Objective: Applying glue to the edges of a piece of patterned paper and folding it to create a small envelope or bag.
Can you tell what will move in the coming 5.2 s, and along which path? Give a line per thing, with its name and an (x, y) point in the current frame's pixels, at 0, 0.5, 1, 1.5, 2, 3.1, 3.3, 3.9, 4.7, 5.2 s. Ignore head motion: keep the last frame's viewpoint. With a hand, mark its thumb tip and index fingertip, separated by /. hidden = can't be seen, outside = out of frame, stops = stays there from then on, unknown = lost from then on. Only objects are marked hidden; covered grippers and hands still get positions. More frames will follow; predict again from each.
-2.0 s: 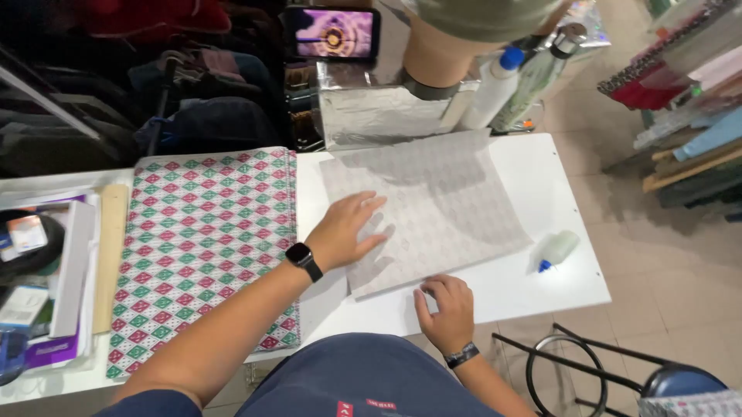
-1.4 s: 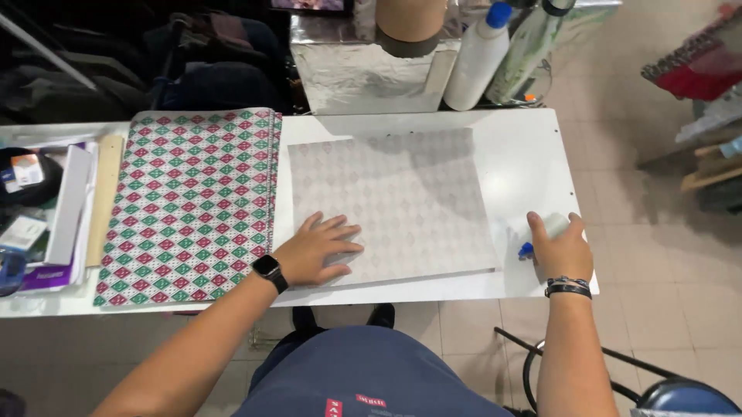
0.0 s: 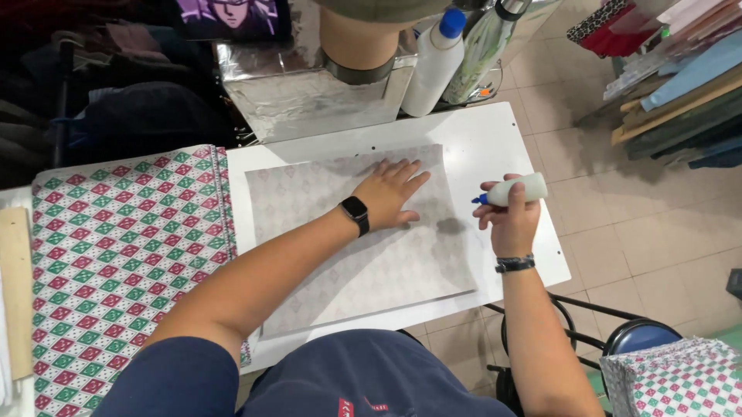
small glue bottle with blue tip: (515, 191) (460, 114) (457, 122) (469, 151) (486, 198) (529, 220) (501, 170) (460, 114) (491, 156) (533, 196)
left hand: (418, 216)/(427, 175) (445, 210)/(429, 160) (450, 212)/(429, 153) (449, 215)/(430, 149) (446, 216)/(431, 147) (446, 216)/(430, 147) (444, 219)/(429, 150) (443, 220)/(429, 151) (444, 219)/(429, 146) (445, 198)/(426, 155)
right hand: (519, 181)/(508, 177) (440, 119)/(442, 118) (437, 125)/(443, 122) (448, 150)/(450, 153) (468, 193)/(467, 202) (536, 212)/(510, 218) (492, 161)/(482, 170) (446, 110)/(445, 120) (484, 145)/(474, 156) (539, 182)/(520, 188)

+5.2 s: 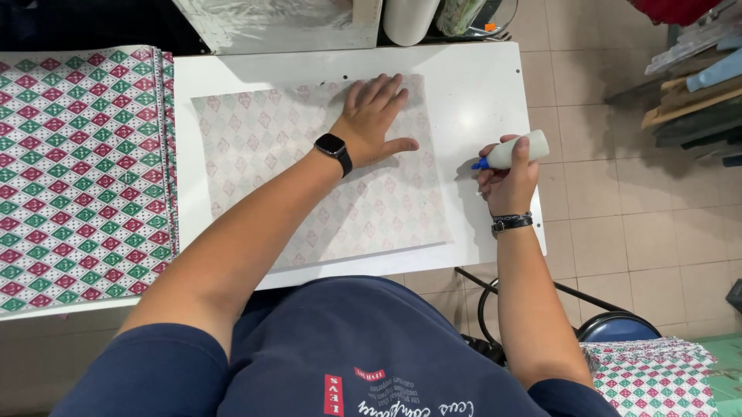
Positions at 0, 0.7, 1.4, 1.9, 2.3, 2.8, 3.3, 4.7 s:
diamond-patterned paper sheet: (322, 174) (322, 174) (322, 174) (322, 174) (322, 174) (322, 174) (322, 174) (372, 166)
small glue bottle with blue tip: (514, 152) (366, 224) (260, 249) (258, 252) (297, 246) (355, 237) (403, 228) (518, 188)
left hand: (418, 145)/(406, 93) (243, 249)/(249, 198) (241, 248)/(257, 188) (232, 251)/(249, 190) (227, 257)/(245, 193) (221, 258)/(242, 193) (221, 257)/(243, 192) (315, 290)/(339, 272)
right hand: (526, 137)/(506, 144) (356, 218)/(358, 212) (224, 260)/(249, 241) (225, 262)/(249, 243) (263, 252)/(289, 236) (325, 240)/(348, 230) (369, 229)/(393, 221) (502, 178)/(527, 192)

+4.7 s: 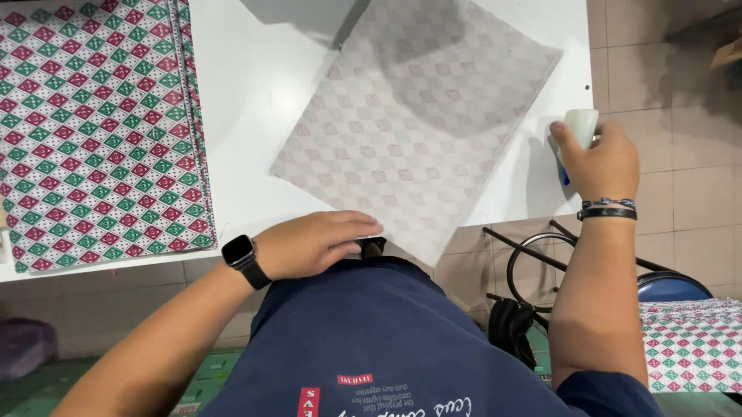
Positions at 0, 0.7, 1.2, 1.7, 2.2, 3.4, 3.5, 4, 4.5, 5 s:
diamond-patterned paper sheet: (415, 116) (429, 140) (405, 140) (410, 138) (411, 141) (387, 127) (389, 127) (386, 127) (361, 125) (386, 111)
left hand: (356, 249)/(380, 231) (326, 183)/(328, 185) (306, 164)/(300, 159) (312, 155)/(307, 147) (319, 151)/(310, 142) (357, 200)/(378, 139) (354, 202)/(374, 138) (296, 195)/(312, 140) (410, 211)/(419, 196) (410, 209)/(423, 202)
right hand: (558, 127)/(586, 143) (591, 187)/(617, 198) (344, 224)/(360, 180) (341, 223)/(366, 174) (342, 223)/(367, 175) (349, 235)/(362, 178) (365, 238)/(384, 181) (425, 236)/(461, 196) (371, 252)/(391, 229) (482, 214)/(485, 206)

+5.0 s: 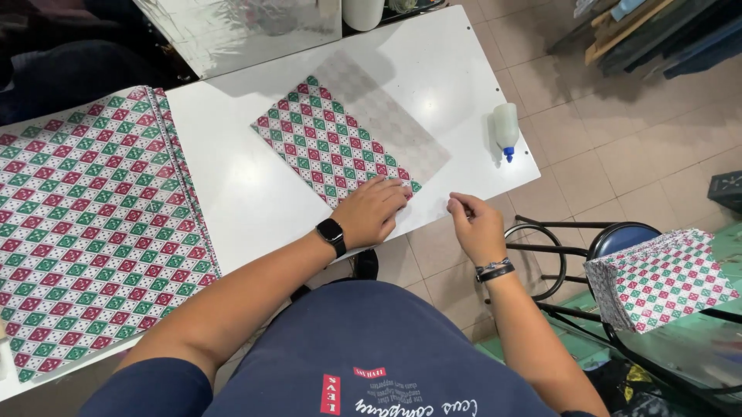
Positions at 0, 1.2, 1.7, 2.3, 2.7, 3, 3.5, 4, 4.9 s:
diamond-patterned paper sheet: (350, 141) (356, 146) (346, 145) (348, 144) (345, 144) (346, 144) (346, 144) (347, 146) (328, 164)
left hand: (393, 215)/(402, 207) (384, 226)/(387, 224) (372, 227)/(379, 223) (370, 224)/(388, 217) (369, 225)/(388, 218) (368, 226)/(387, 218) (370, 224)/(385, 221) (371, 224)/(385, 224) (320, 216)/(334, 203)
right hand: (453, 202)/(453, 197) (428, 202)/(430, 201) (401, 221)/(399, 217) (404, 221)/(402, 218) (402, 221)/(398, 217) (400, 221)/(395, 213) (405, 215)/(400, 201) (396, 145)/(410, 110) (361, 151)/(359, 120)

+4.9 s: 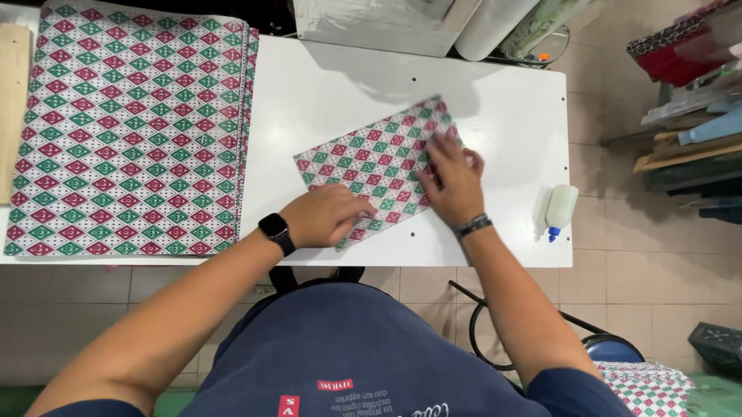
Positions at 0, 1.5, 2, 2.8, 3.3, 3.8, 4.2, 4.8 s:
diamond-patterned paper sheet: (380, 170) (362, 174) (278, 186) (555, 248) (732, 386) outside outside outside
left hand: (352, 216)/(370, 209) (346, 212)/(337, 164) (315, 239)/(318, 256) (334, 203)/(339, 191) (458, 251)/(447, 202) (491, 270)/(480, 217) (488, 270)/(478, 217) (484, 269)/(478, 216)
right hand: (415, 171)/(426, 142) (438, 227)/(485, 205) (432, 276)/(423, 283) (566, 308)/(561, 300) (657, 405)/(655, 405) outside outside outside

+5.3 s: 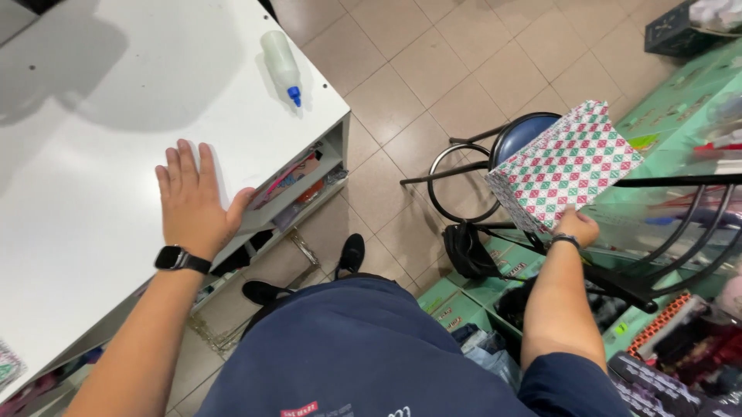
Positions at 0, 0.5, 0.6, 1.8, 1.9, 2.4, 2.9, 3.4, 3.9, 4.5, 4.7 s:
diamond-patterned paper sheet: (568, 162) (512, 182) (512, 182) (512, 182) (512, 182) (512, 182) (512, 182) (512, 182) (512, 182) hidden hidden
small glue bottle with blue tip: (281, 65) (281, 65) (281, 65) (281, 65) (281, 65) (281, 65) (281, 65) (281, 65) (262, 41) outside outside
diamond-patterned paper sheet: outside outside outside outside outside outside (78, 199) (109, 183) (140, 181) stops
left hand: (254, 188)/(203, 148) (269, 228)/(251, 188) (264, 250)/(259, 229) outside outside outside outside (98, 202)/(83, 164) (147, 122)/(140, 99) (162, 100)/(128, 43) (161, 99)/(123, 41)
right hand: (567, 205)/(575, 214) (402, 214)/(405, 211) (368, 230)/(370, 225) (85, 295)/(90, 286) (84, 296)/(90, 288) (54, 350)/(28, 328) (122, 214)/(131, 158) (184, 123)/(188, 93) (258, 23)/(268, 29) outside outside

